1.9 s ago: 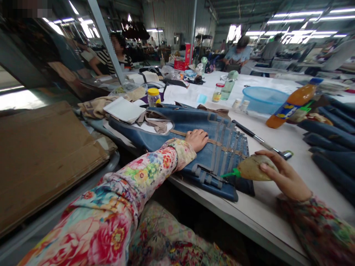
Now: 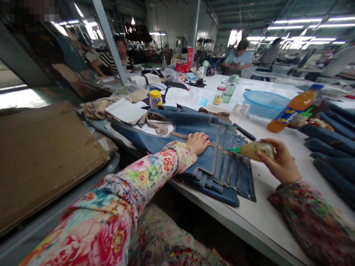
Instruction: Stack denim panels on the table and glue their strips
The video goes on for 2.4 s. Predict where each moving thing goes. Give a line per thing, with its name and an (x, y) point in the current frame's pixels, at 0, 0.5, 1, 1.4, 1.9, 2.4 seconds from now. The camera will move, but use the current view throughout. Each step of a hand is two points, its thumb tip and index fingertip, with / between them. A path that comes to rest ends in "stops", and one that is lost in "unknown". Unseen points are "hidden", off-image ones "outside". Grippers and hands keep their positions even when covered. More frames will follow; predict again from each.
glue squeeze bottle with green nozzle: hidden (253, 137) (252, 140) (248, 128) (247, 133) (246, 139)

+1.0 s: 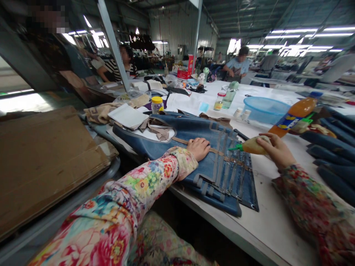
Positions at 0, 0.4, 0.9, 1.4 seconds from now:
glue squeeze bottle with green nozzle: (253, 146) (249, 134) (248, 139) (247, 145)
right hand: (256, 139)/(258, 135) (250, 130)/(256, 124) unknown

